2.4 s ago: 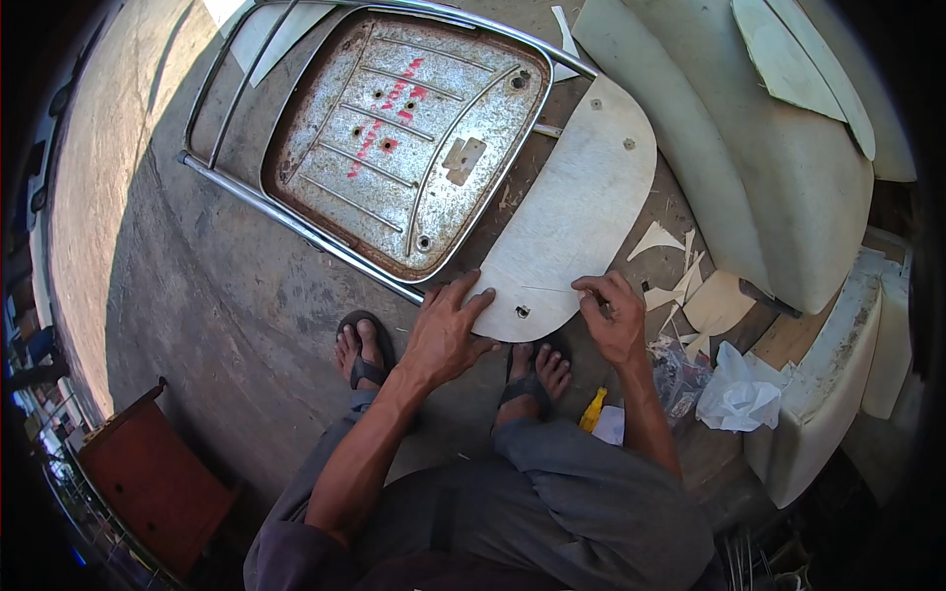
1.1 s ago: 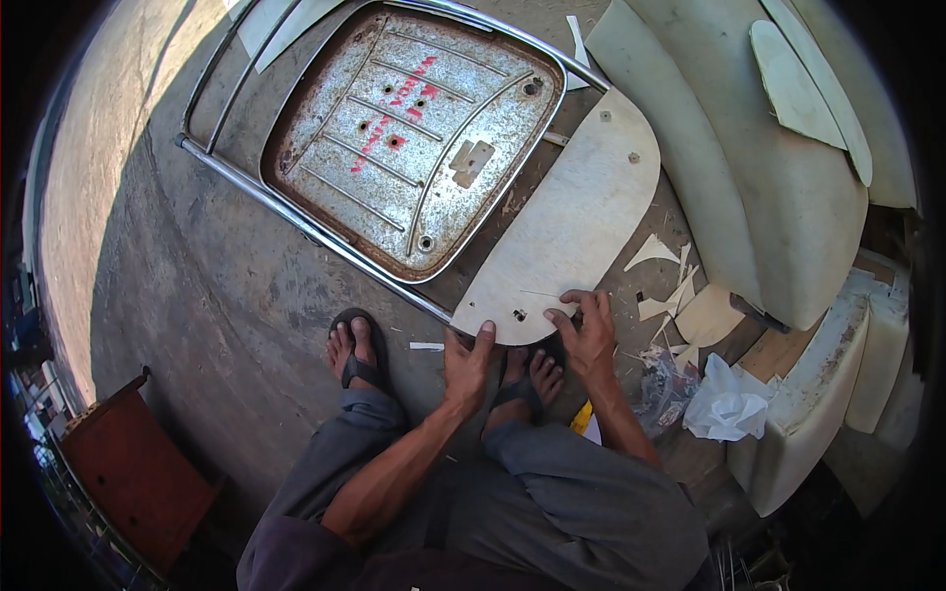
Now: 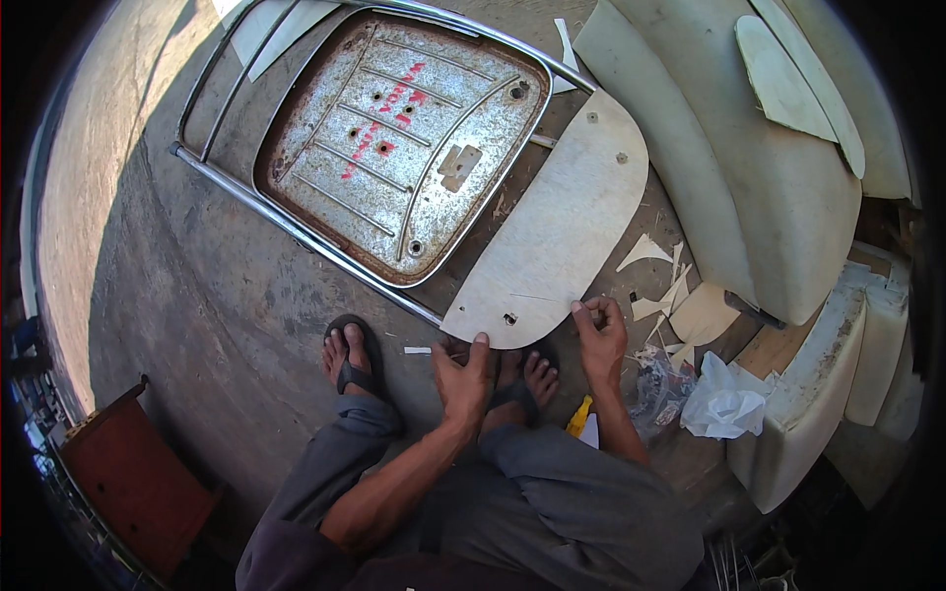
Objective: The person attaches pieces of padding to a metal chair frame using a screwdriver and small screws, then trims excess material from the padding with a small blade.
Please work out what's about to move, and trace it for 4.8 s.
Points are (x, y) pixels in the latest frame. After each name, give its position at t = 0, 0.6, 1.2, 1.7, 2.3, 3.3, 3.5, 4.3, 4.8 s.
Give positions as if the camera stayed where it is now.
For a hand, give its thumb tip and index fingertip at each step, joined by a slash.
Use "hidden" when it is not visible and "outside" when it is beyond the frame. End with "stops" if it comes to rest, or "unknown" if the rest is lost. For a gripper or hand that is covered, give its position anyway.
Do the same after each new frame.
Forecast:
left hand: (488, 339)/(466, 337) (468, 334)/(465, 327) (497, 329)/(489, 309) (498, 326)/(492, 307) (501, 336)/(499, 312) (519, 331)/(525, 315) (522, 333)/(527, 330) (520, 334)/(522, 330) (518, 335)/(521, 334)
right hand: (574, 309)/(582, 307) (548, 334)/(539, 340) (544, 327)/(538, 344) (550, 333)/(547, 344) (540, 316)/(536, 303) (561, 315)/(548, 304) (565, 307)/(558, 296) (535, 306)/(530, 300) (540, 307)/(533, 299)

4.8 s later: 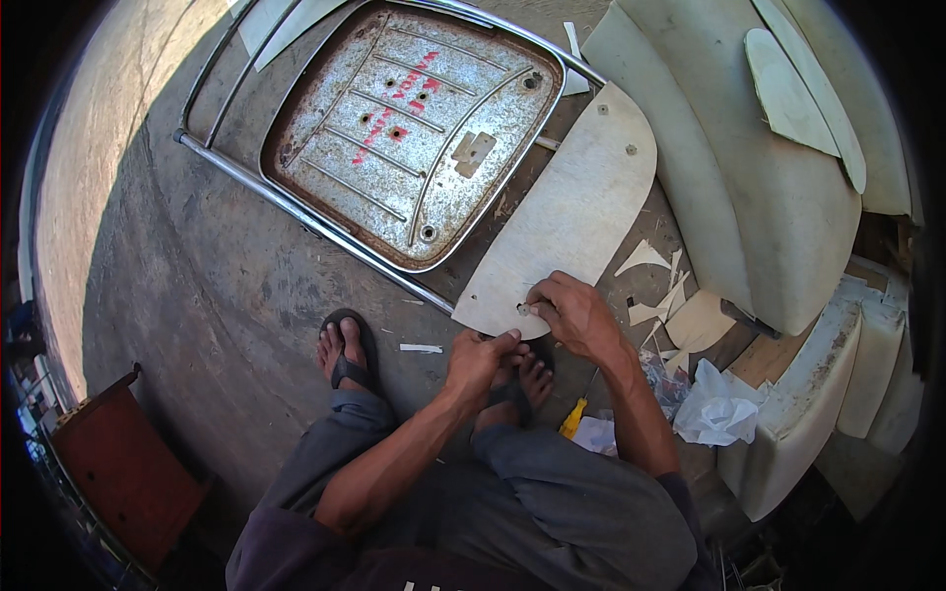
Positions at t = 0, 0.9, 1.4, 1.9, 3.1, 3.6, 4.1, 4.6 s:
thin wood sliver: hidden hidden (651, 329) (568, 323) (521, 301) (552, 307) (583, 313) (612, 319)
left hand: (517, 335)/(519, 335) (504, 323)/(507, 320) (502, 323)/(505, 318) (504, 325)/(507, 320) (514, 309)/(514, 313) stops
right hand: (539, 308)/(533, 299) (615, 300)/(615, 287) (643, 335)/(651, 337) (568, 321)/(572, 321) (530, 298)/(531, 295) (528, 297)/(533, 289) (558, 311)/(556, 300) (546, 311)/(540, 289)

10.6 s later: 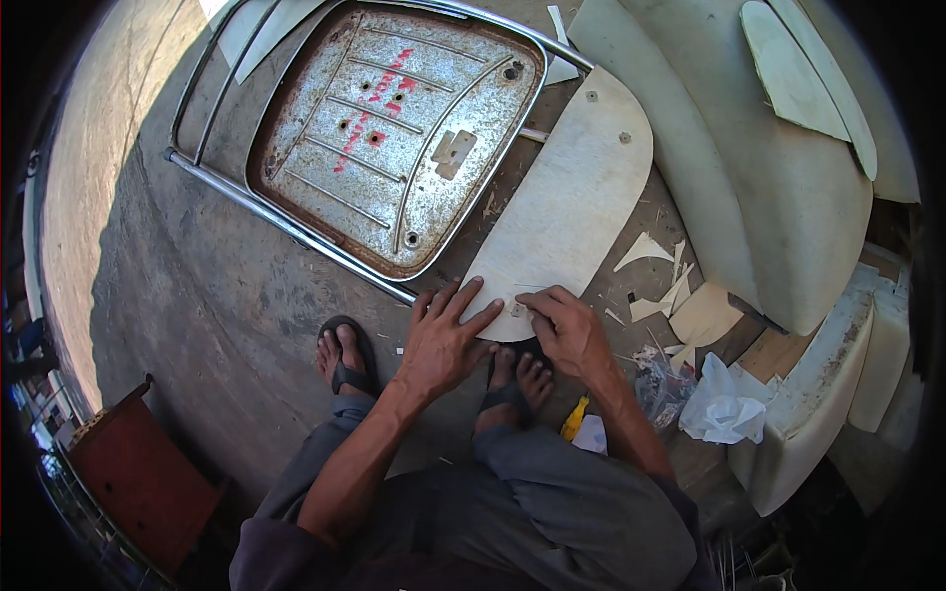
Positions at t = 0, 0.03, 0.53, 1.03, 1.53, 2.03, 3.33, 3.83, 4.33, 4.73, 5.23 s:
right hand: (540, 315)/(523, 297) (540, 315)/(524, 298) (530, 319)/(525, 303) (518, 325)/(522, 315) (548, 317)/(572, 304) (521, 312)/(546, 296) (520, 314)/(545, 291) (525, 309)/(543, 291) (531, 309)/(530, 295) (536, 313)/(533, 300) (536, 318)/(534, 308)

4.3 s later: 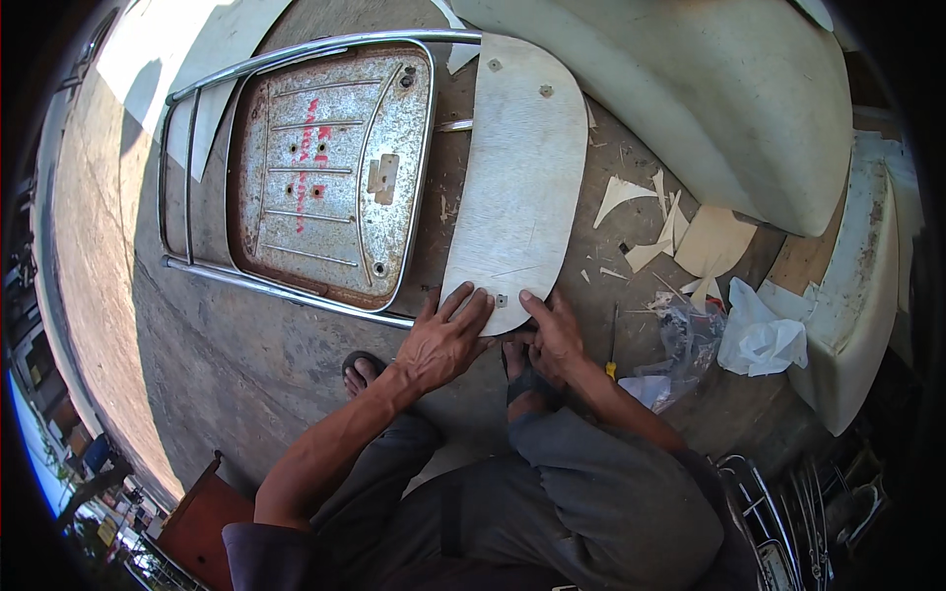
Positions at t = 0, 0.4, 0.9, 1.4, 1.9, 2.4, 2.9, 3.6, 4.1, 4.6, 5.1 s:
left hand: (486, 343)/(489, 301) (483, 342)/(486, 300) (486, 348)/(490, 303) (485, 360)/(495, 313) (489, 362)/(497, 315) (486, 362)/(494, 313) (485, 359)/(494, 311) (485, 357)/(493, 310) stops
right hand: (523, 293)/(524, 278) (528, 296)/(527, 282) (530, 300)/(532, 289) (525, 308)/(528, 300) (547, 322)/(542, 312) (536, 320)/(539, 311) (509, 315)/(511, 299) (508, 314)/(516, 304) (505, 316)/(510, 303) (508, 312)/(506, 300) (524, 304)/(526, 297)

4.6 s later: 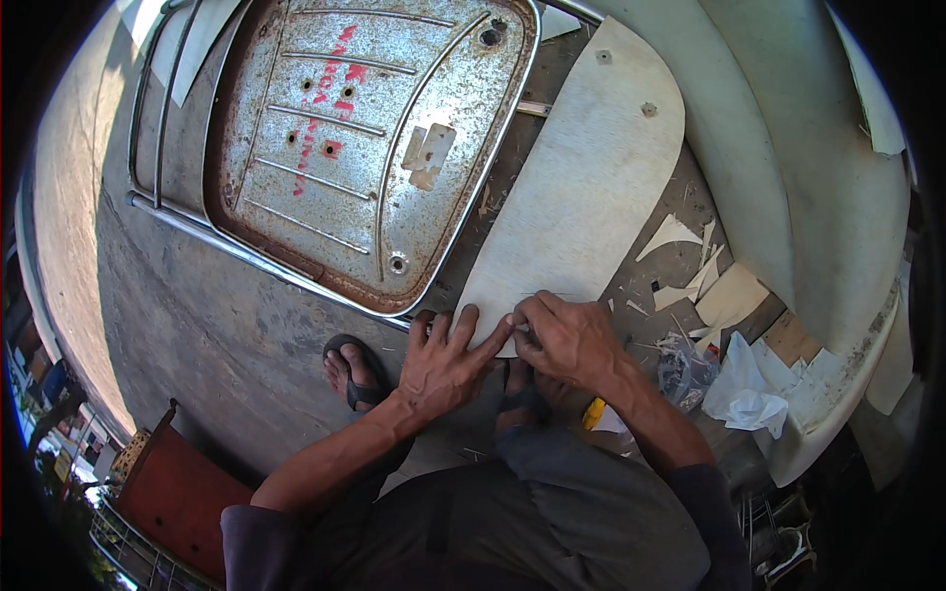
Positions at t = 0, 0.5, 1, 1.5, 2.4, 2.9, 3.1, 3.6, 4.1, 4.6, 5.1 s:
curved plywood backrest panel: (578, 191) (576, 190) (580, 192) (585, 207) (570, 225) (542, 198) (534, 194) (536, 189) (536, 189) (542, 194) (537, 205)
metal folding chair frame: (356, 142) (356, 142) (356, 142) (356, 142) (329, 109) (333, 130) (333, 131) (345, 136) (344, 137) (324, 105) (315, 99)
small square metal nut plate: (520, 325) (543, 324) (593, 342) (653, 354) hidden hidden (582, 344) (583, 317) (583, 285) hidden hidden
left hand: (494, 364)/(512, 319) (492, 361)/(517, 318) (491, 360)/(508, 315) (485, 350)/(501, 308) (457, 353)/(462, 302) (448, 340)/(453, 286) (430, 337)/(413, 286) (442, 339)/(429, 294) (437, 343)/(423, 294) (410, 322)/(435, 282) (373, 299)/(426, 275)
right hand: (529, 330)/(531, 318) (549, 327)/(550, 318) (598, 341)/(598, 335) (650, 360)/(652, 351) (588, 352)/(593, 342) (607, 367)/(610, 353) (593, 355)/(595, 338) (505, 318)/(490, 296) (590, 289)/(594, 287) (658, 381)/(662, 374) (615, 415)/(617, 408)

